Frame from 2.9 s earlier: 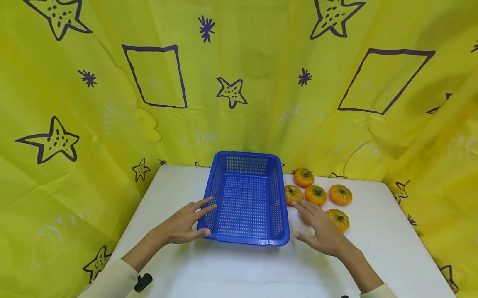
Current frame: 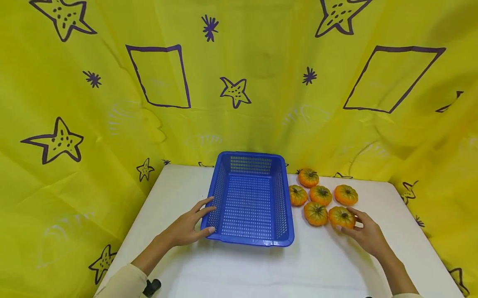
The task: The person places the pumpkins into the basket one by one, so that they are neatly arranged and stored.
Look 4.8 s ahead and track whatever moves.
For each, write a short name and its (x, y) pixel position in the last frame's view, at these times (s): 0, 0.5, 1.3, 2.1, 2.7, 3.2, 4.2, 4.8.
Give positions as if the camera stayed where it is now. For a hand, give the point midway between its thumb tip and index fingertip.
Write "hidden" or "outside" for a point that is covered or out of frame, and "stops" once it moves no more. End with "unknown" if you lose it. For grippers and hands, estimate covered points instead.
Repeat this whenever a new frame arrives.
small orange pumpkin: (341, 219) (335, 209) (316, 201) (293, 187) (276, 180) (264, 173) (245, 169) (242, 173)
right hand: (348, 219) (341, 208) (322, 200) (299, 186) (283, 178) (269, 171) (251, 167) (249, 171)

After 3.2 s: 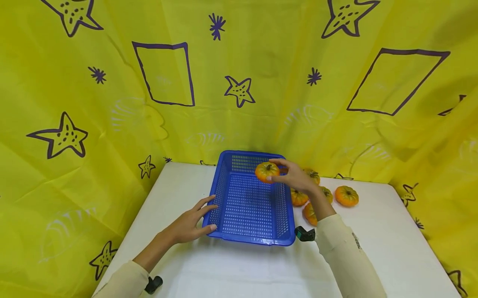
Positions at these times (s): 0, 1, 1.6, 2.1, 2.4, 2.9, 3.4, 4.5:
small orange pumpkin: (267, 172) (248, 168) (245, 172) (241, 174) (241, 176) (239, 175) stops
right hand: (272, 170) (253, 167) (251, 171) (247, 173) (246, 174) stops

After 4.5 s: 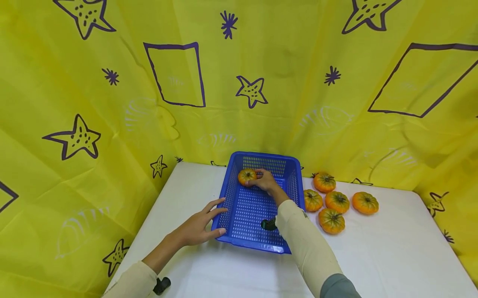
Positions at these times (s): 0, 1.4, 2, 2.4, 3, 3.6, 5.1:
right hand: (254, 177) (266, 156) (287, 164) (302, 177) (333, 205) (346, 218) (338, 223)

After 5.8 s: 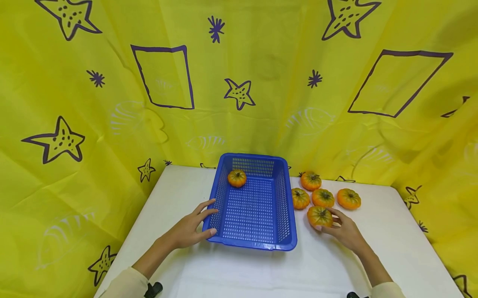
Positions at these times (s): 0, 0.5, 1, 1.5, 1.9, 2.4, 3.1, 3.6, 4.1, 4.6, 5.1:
small orange pumpkin: (320, 217) (324, 211) (318, 198) (304, 188) (296, 184) (284, 179) (269, 177) (258, 177) (250, 182) (244, 187) (240, 191)
right hand: (327, 218) (332, 211) (325, 198) (312, 189) (304, 184) (292, 179) (275, 176) (264, 175) (255, 180) (249, 185) (246, 189)

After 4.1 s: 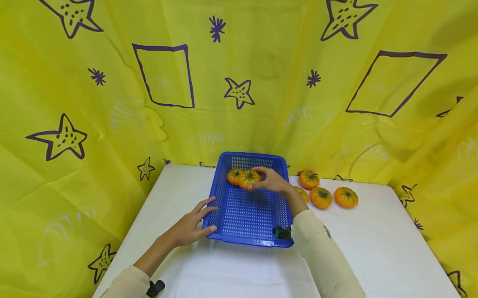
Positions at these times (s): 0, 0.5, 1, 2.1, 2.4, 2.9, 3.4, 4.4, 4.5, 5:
small orange pumpkin: (249, 180) (244, 185) (240, 189) (236, 192) stops
right hand: (254, 179) (248, 183) (245, 188) (242, 191) (241, 192) (241, 193) (241, 193) (242, 194) (242, 194) (245, 188)

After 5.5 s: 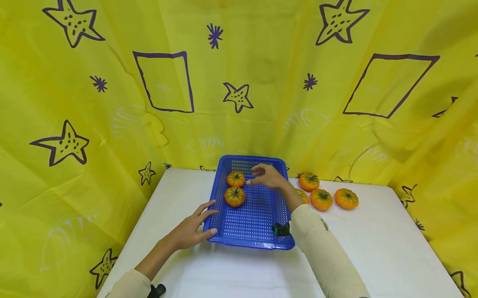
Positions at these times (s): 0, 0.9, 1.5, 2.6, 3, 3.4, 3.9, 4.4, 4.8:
small orange pumpkin: (302, 197) (302, 197) (302, 197) (298, 198) (298, 198) (298, 198) (301, 196) (306, 193) (306, 187)
right hand: (253, 176) (298, 175) (304, 191) (302, 199) (301, 200) (302, 200) (305, 196) (311, 193) (311, 186)

